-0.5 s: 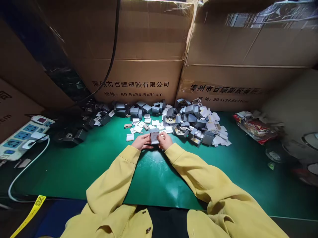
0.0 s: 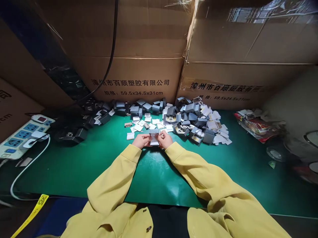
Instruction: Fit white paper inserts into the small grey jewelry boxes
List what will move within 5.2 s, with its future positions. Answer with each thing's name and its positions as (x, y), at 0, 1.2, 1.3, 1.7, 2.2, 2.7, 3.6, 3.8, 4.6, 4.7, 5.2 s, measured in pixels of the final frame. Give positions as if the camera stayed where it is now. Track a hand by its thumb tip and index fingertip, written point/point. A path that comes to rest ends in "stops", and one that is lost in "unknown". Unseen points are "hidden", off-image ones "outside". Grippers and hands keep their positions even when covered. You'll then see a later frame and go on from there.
small grey jewelry box: (154, 138) (160, 138) (159, 137) (157, 136) (153, 133) (158, 134) (163, 136) (164, 133) (215, 88) (210, 90) (206, 107)
left hand: (154, 138)/(154, 139) (156, 137)/(157, 136) (156, 136)/(158, 137) (152, 133)/(155, 137) (151, 132)/(153, 134) (155, 138)/(154, 127) (157, 142)/(158, 129) (158, 142)/(157, 128) (194, 101)/(192, 85) (193, 100)/(193, 86) (164, 115)/(165, 106)
right hand: (156, 136)/(158, 135) (159, 132)/(160, 131) (160, 131)/(161, 130) (160, 133)/(162, 132) (164, 134)/(165, 142) (168, 134)/(166, 135) (160, 138)/(160, 135) (159, 138)/(159, 130) (204, 98)/(204, 93) (201, 99)/(203, 94) (183, 123)/(180, 128)

